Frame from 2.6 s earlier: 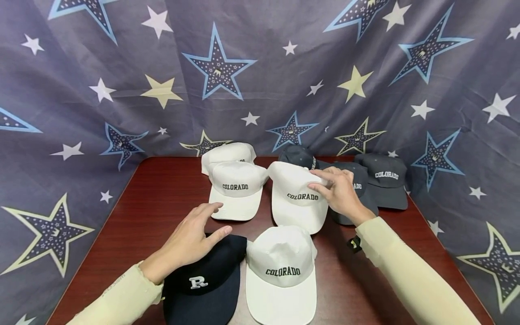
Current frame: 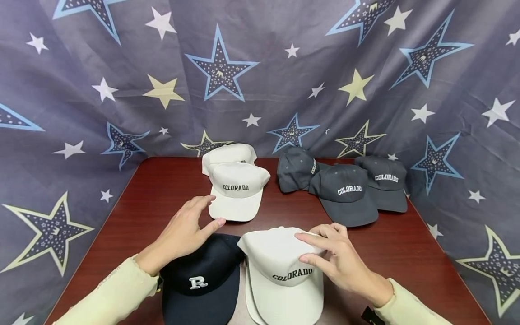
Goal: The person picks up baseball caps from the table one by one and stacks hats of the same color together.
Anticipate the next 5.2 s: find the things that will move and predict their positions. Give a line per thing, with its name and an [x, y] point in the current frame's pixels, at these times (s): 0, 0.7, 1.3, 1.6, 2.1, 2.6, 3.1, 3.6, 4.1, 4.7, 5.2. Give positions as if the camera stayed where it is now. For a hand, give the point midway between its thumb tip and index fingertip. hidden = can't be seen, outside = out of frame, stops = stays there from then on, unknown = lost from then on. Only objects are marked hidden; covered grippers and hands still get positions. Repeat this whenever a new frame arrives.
white Colorado baseball cap: [285, 274] [285, 274] [285, 262] [284, 261] [282, 262] [284, 262] [286, 265] stops
right hand: [293, 247] [288, 247] [286, 233] [283, 232] [280, 232] [280, 232] [289, 222] [304, 216] [314, 217] [318, 218] [320, 219]

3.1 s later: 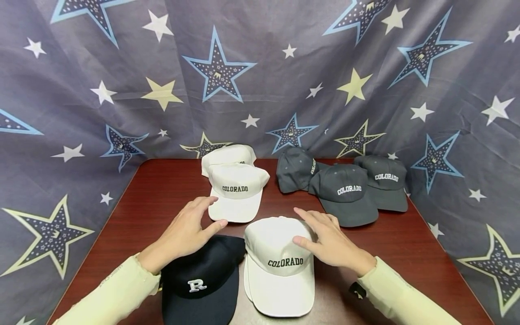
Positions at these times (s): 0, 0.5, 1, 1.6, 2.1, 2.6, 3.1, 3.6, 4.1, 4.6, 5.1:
white Colorado baseball cap: [236, 191] [236, 191] [236, 191] [237, 192] [239, 192] [235, 202] [233, 203] [232, 202] [235, 197] [240, 184] [256, 191]
left hand: [216, 210] [220, 197] [221, 184] [228, 178] [233, 177] [226, 185] [222, 185] [222, 183] [224, 178] [225, 165] [239, 170]
right hand: [288, 223] [303, 217] [313, 217] [317, 219] [319, 219] [319, 220] [320, 221] [319, 221] [324, 220] [328, 220] [329, 219]

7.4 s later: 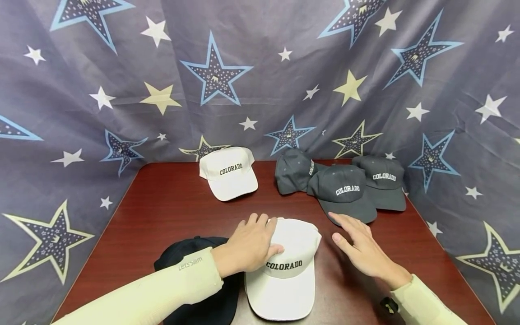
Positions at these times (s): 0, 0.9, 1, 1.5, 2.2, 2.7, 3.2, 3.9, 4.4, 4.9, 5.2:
dark gray Colorado baseball cap: [344, 193] [344, 193] [344, 193] [344, 193] [344, 193] [344, 193] [344, 193] [338, 196] [338, 199] [339, 204] [344, 209]
left hand: [274, 232] [272, 233] [272, 232] [270, 231] [242, 213] [226, 215] [219, 220] stops

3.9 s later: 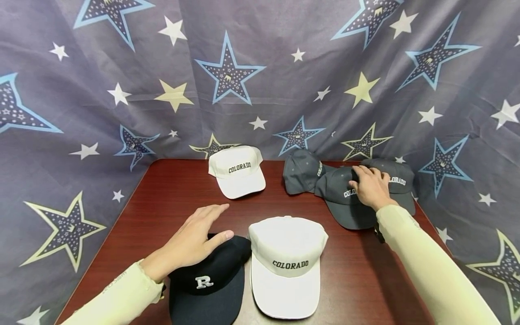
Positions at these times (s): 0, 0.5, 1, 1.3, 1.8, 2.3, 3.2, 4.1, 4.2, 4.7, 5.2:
dark gray Colorado baseball cap: [348, 197] [347, 201] [348, 206] [353, 210] [363, 222] [370, 244] [366, 267] stops
right hand: [344, 174] [344, 177] [346, 183] [352, 187] [363, 197] [370, 216] [364, 236] [361, 230] [361, 230] [359, 226] [359, 225]

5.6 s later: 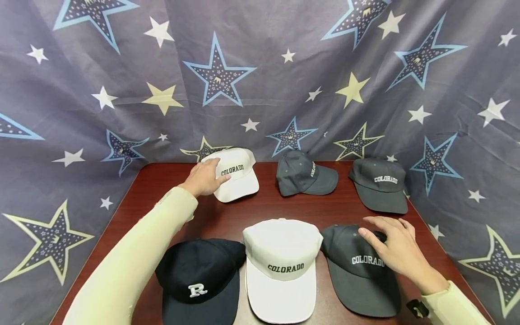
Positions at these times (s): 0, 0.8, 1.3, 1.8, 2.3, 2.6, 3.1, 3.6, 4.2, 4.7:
white Colorado baseball cap: [232, 173] [236, 173] [235, 173] [236, 175] [240, 185] [241, 186] [240, 184] [247, 177] [265, 183] [278, 214]
left hand: [218, 167] [225, 162] [224, 161] [224, 163] [223, 170] [226, 172] [227, 167] [232, 160] [247, 161] [262, 188]

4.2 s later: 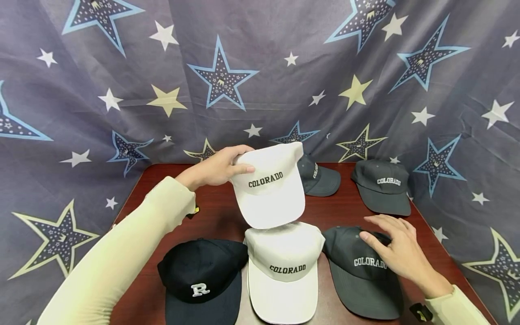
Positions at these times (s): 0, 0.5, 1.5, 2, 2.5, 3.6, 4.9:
white Colorado baseball cap: [268, 184] [280, 215] [288, 263] [286, 271] stops
left hand: [250, 163] [265, 189] [280, 229] [274, 239] [271, 237] [267, 230] [231, 218]

